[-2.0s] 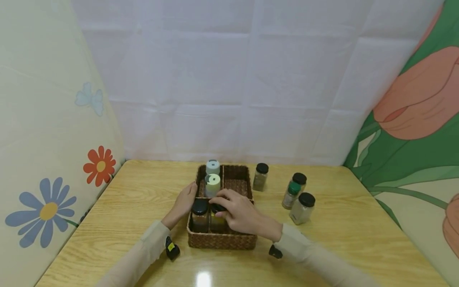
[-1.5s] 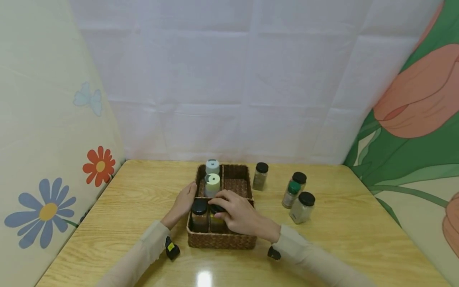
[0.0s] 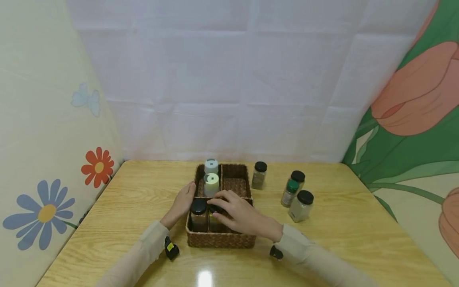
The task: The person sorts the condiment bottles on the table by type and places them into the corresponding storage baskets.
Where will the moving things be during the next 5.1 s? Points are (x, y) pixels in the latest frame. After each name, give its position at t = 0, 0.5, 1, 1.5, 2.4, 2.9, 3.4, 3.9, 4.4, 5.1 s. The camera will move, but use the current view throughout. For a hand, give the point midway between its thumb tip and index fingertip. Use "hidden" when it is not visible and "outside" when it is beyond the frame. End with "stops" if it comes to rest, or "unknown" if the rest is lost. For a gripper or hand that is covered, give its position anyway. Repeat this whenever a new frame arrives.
right hand: (219, 210) (219, 210) (223, 211) (229, 210) (252, 194) (273, 184) (280, 180) (286, 175) (300, 171) (304, 176)

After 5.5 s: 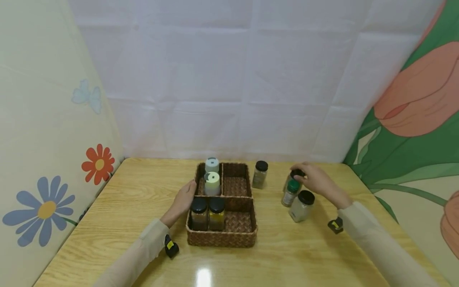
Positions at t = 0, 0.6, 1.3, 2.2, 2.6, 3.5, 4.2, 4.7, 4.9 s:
black-lidded jar of brown spice: (293, 179) (290, 180) (288, 177) (286, 168) (280, 170) (264, 184) (253, 193) (243, 206) (240, 210)
right hand: (302, 174) (299, 172) (299, 166) (298, 154) (294, 160) (280, 175) (270, 183) (256, 196) (254, 202)

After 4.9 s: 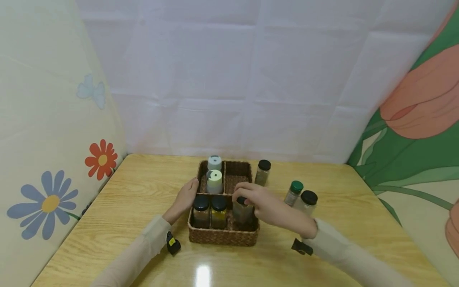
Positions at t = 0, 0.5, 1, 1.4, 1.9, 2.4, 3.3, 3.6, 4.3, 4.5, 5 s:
right hand: (256, 202) (252, 208) (251, 211) (251, 213) (248, 208) (242, 205) (242, 208) (242, 208) (245, 202) (249, 200) (256, 189)

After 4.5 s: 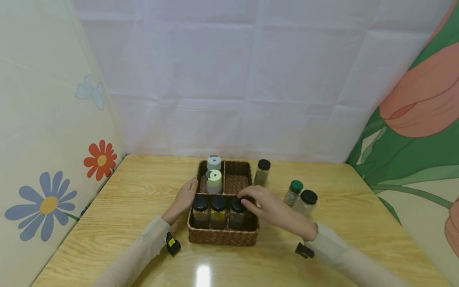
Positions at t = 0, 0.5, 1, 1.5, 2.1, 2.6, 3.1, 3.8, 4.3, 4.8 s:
slim black-capped spice bottle: (262, 173) (262, 173) (261, 173) (261, 174) (261, 174) (261, 174) (261, 173) (260, 157) (260, 152) (250, 156)
right hand: (249, 200) (256, 189) (261, 170) (267, 165) (270, 166) (269, 166) (269, 165) (270, 148) (270, 143) (259, 146)

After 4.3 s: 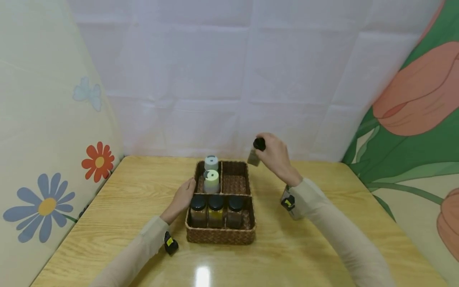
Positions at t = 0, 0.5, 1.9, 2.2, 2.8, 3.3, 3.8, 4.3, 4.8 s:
slim black-capped spice bottle: (256, 151) (246, 155) (235, 169) stops
right hand: (266, 143) (255, 146) (243, 160) (242, 162) (241, 162) (242, 163) stops

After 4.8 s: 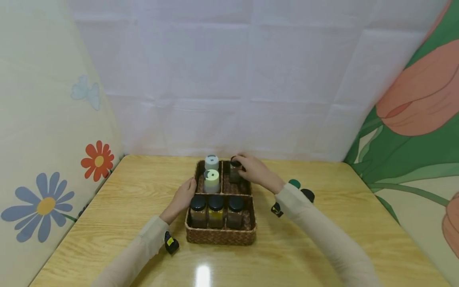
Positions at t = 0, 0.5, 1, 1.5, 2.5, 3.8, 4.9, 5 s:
black-lidded jar of white seasoning: (307, 196) (307, 196) (307, 196) (307, 196) (307, 196) (295, 206) stops
right hand: (244, 166) (252, 171) (263, 178) (276, 182) (299, 194) (309, 202) stops

